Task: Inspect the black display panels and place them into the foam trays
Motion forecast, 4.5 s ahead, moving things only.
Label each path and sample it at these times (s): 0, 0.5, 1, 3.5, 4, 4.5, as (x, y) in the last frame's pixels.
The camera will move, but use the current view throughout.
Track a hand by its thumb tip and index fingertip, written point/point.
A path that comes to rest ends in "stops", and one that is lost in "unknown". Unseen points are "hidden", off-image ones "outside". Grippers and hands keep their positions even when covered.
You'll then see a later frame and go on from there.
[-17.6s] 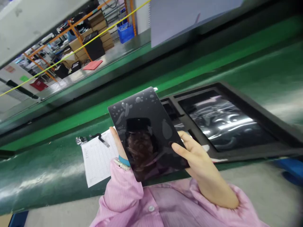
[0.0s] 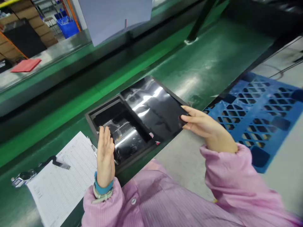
black display panel with bubbled film: (121, 131) (121, 131) (121, 131) (121, 131) (121, 131) (100, 128)
black display panel with glossy film: (154, 107) (155, 104) (151, 106) (157, 110) (157, 110) (134, 103)
black foam tray with red-white label: (138, 121) (138, 121) (138, 121) (138, 121) (138, 121) (116, 119)
black foam tray: hidden hidden (263, 13) hidden (186, 73) hidden
stack of black foam trays: hidden hidden (262, 29) hidden (193, 96) (193, 96)
left hand: (111, 142)/(102, 127) (116, 159)/(112, 146) (115, 161)/(114, 146) unknown
right hand: (177, 115)/(172, 110) (173, 105)/(169, 106) (167, 109)/(169, 107) unknown

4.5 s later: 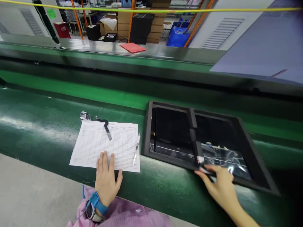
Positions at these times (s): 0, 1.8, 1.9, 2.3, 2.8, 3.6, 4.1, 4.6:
black display panel with bubbled film: (171, 134) (123, 87) stops
black display panel with glossy film: (222, 145) (153, 92) stops
black foam tray with red-white label: (196, 142) (138, 91) stops
black foam tray: hidden hidden hidden outside outside (200, 170) (188, 159) (188, 159)
silver-backed display panel with ribbon cable: hidden hidden hidden outside (290, 214) (175, 167) (160, 156) (160, 156)
silver-backed display panel with ribbon cable: hidden hidden hidden outside outside (220, 171) (209, 161) (209, 161)
left hand: (118, 168)/(113, 154) (214, 212)/(211, 206) (224, 216)/(221, 211) (256, 196)/(233, 183) (231, 197)/(213, 177) (144, 162)/(143, 150) (116, 162)/(114, 149) (116, 162)/(114, 150)

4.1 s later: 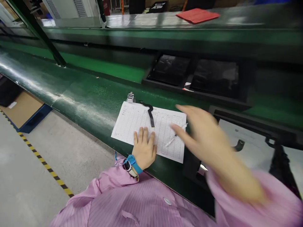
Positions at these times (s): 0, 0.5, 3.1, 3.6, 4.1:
silver-backed display panel with ribbon cable: (244, 148) (244, 148) (216, 130) (201, 113) (191, 112)
left hand: (156, 145)/(154, 132) (155, 145)/(153, 133) (185, 106)/(202, 110) (159, 97)/(183, 98) (154, 98)/(177, 100)
right hand: (152, 109)/(157, 98) (129, 100)/(130, 92) outside/(266, 126) (235, 135)/(221, 128) (235, 133)/(231, 126)

